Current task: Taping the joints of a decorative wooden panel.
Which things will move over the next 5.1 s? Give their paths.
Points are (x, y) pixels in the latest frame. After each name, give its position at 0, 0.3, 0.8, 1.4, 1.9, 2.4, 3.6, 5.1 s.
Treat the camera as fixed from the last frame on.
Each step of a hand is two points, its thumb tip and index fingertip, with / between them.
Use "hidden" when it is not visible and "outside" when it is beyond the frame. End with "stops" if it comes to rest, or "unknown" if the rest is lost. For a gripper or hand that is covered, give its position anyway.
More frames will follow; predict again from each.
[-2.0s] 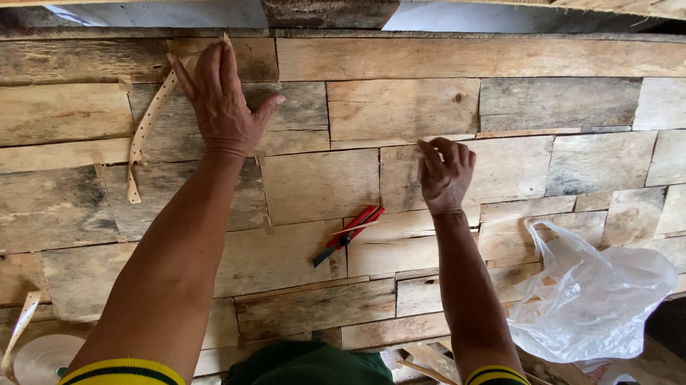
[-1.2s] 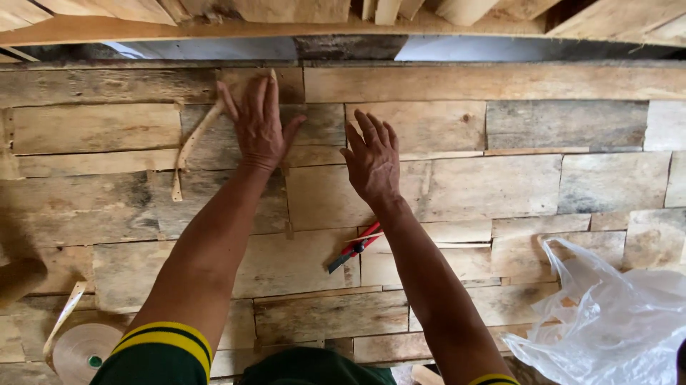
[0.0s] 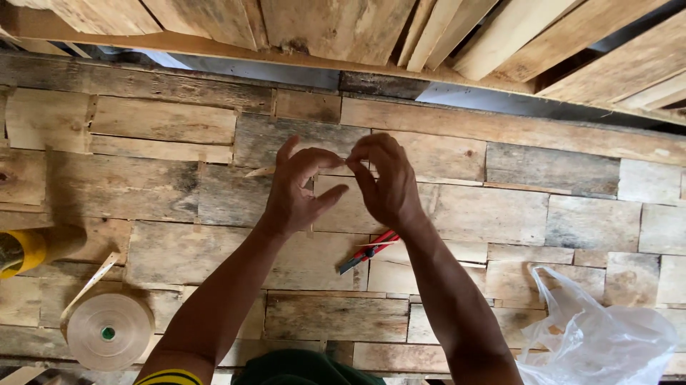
perforated brown paper tape strip: (268, 170) (328, 192) (314, 191) (342, 171) (345, 122) (345, 130) (346, 150) (338, 151)
left hand: (346, 190)/(340, 165) (297, 167)/(334, 185) (279, 129)/(307, 134) (346, 163)/(345, 164) (347, 122)/(342, 136) (345, 121)/(334, 135) (338, 118)/(331, 133) (338, 124)/(330, 128)
right hand: (353, 166)/(353, 159) (343, 200)/(338, 191) (349, 222)/(348, 216) (372, 123)/(369, 123) (349, 94)/(350, 96) (346, 98)/(350, 97) (347, 104)/(349, 95) (366, 132)/(336, 118)

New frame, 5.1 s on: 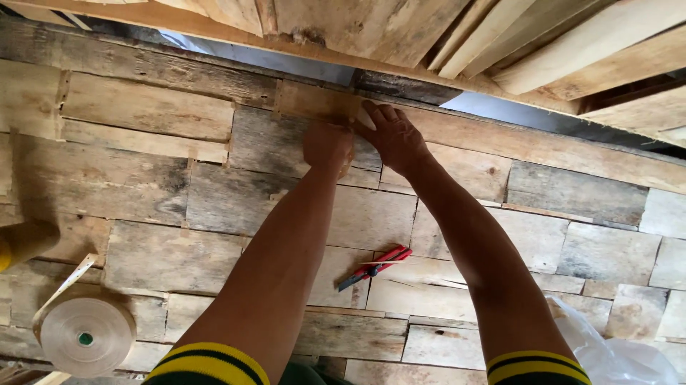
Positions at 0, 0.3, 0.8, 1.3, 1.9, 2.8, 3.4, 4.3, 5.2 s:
perforated brown paper tape strip: (348, 156) (348, 157) (347, 155) (334, 162) (328, 170) (323, 180) (230, 208) (77, 312) (426, 218)
red utility knife: (373, 268) (373, 268) (373, 268) (370, 273) (415, 181) (385, 136) (354, 264) (366, 273) (366, 273)
left hand: (352, 127)/(341, 129) (350, 130)/(334, 130) (348, 127)/(337, 141) (348, 133)/(347, 131) (345, 132)/(343, 132) (346, 134)/(348, 134) (224, 174)/(223, 171) (118, 306)/(37, 314) (446, 231)/(461, 216)
right hand: (382, 139)/(351, 121) (385, 140)/(350, 122) (385, 219)/(380, 207) (371, 270)/(370, 265) (405, 180)/(404, 178) (392, 136)/(386, 128) (358, 261)/(356, 258) (328, 211)/(339, 197) (485, 230)/(503, 215)

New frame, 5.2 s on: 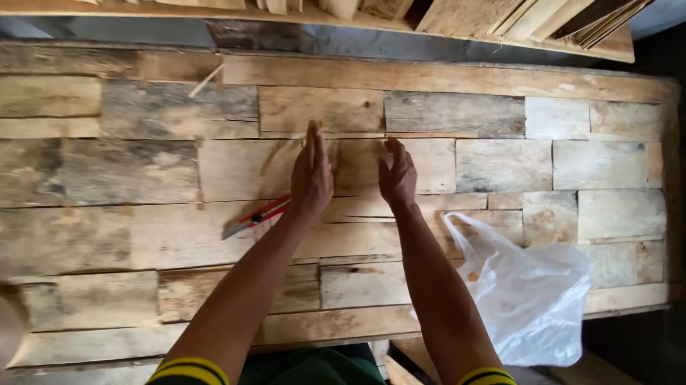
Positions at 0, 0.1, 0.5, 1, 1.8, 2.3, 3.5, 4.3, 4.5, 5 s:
perforated brown paper tape strip: (292, 143) (310, 136) (325, 130) (343, 118) (338, 123) (320, 134) (300, 79) (306, 80) (299, 83) (303, 87)
left hand: (327, 159)/(315, 129) (343, 153)/(336, 123) (354, 157)/(345, 124) (356, 157)/(346, 125) (346, 156)/(340, 126) (351, 158)/(340, 128) (341, 114)/(315, 78) (360, 127)/(317, 81) (362, 131)/(320, 81) (359, 133)/(317, 83)
right hand: (381, 160)/(390, 139) (384, 156)/(393, 134) (385, 153)/(396, 134) (386, 154)/(395, 137) (363, 126)/(355, 100) (345, 132)/(337, 102) (349, 126)/(345, 92) (394, 119)/(398, 89) (394, 120)/(399, 89) (383, 125)/(399, 91)

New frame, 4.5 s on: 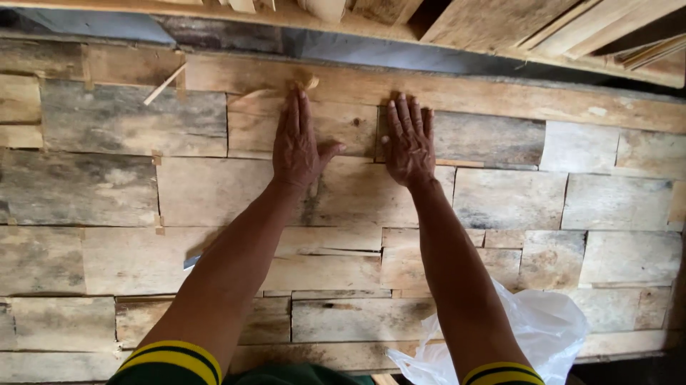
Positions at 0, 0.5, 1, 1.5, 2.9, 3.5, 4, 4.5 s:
perforated brown paper tape strip: (273, 91) (278, 96) (276, 76) (165, 169) outside outside outside outside
left hand: (347, 148)/(298, 91) (344, 149)/(294, 93) (301, 113)/(271, 78) (155, 169)/(116, 156) outside outside outside outside
right hand: (386, 135)/(394, 100) (371, 142)/(393, 103) (380, 134)/(398, 97) (388, 126)/(401, 95) outside outside outside outside

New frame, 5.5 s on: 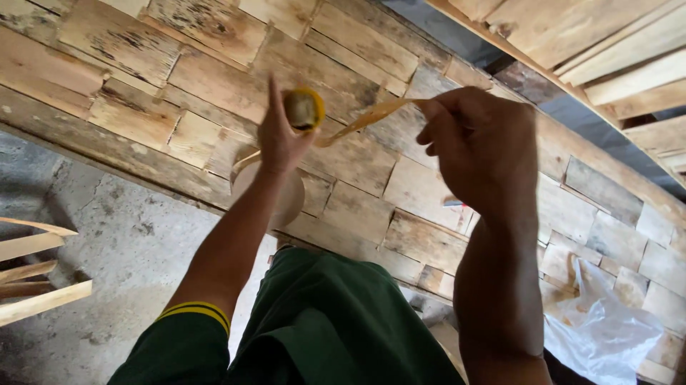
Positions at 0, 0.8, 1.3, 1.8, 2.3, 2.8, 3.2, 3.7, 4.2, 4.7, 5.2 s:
perforated brown paper tape strip: (370, 115) (353, 159) (335, 138) (322, 134) (329, 138) (359, 156) (372, 181) (398, 207) (436, 132) (358, 129) (360, 160)
yellow cup with sponge: (302, 110) (352, 156) (362, 147) (361, 147) (359, 148) (361, 157) (359, 154) stops
left hand: (318, 129)/(268, 76) (358, 175)/(339, 127) (361, 146)/(354, 144) (355, 141)/(351, 136) (360, 146)/(353, 138) (361, 152)/(352, 136) (359, 149)/(348, 134) (357, 149)/(347, 135) (325, 147)/(333, 127) (352, 151)/(341, 131) (358, 146)/(344, 135)
right hand: (428, 101)/(423, 111) (362, 139)/(360, 151) (364, 152)/(362, 168) (365, 158)/(365, 168) (368, 162)/(368, 170) (380, 186)/(379, 194) (394, 209)/(392, 217) (437, 252)/(434, 261) (436, 142)/(439, 159) (369, 147)/(366, 156) (365, 163)/(361, 171)

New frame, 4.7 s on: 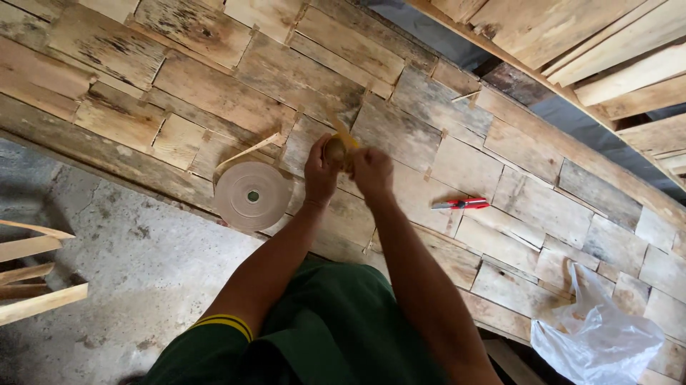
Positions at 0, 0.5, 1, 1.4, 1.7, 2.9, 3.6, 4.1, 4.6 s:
perforated brown paper tape strip: (343, 130) (347, 162) (363, 187) (404, 239) (368, 200) (337, 144) (320, 165) (330, 149) (317, 168)
left hand: (339, 153)/(329, 134) (346, 148)/(332, 137) (342, 144)/(330, 135) (328, 145)/(311, 119) (355, 194)/(366, 181) (326, 165)/(326, 171) (317, 174)/(317, 175) (320, 168)/(321, 174) (315, 175)/(315, 182)
right hand: (355, 149)/(352, 157) (351, 164)/(348, 172) (396, 228)/(396, 235) (434, 256)/(435, 251) (395, 209)/(395, 210) (329, 151)/(352, 139) (367, 134)/(356, 136) (337, 149)/(346, 140) (320, 151)/(340, 139)

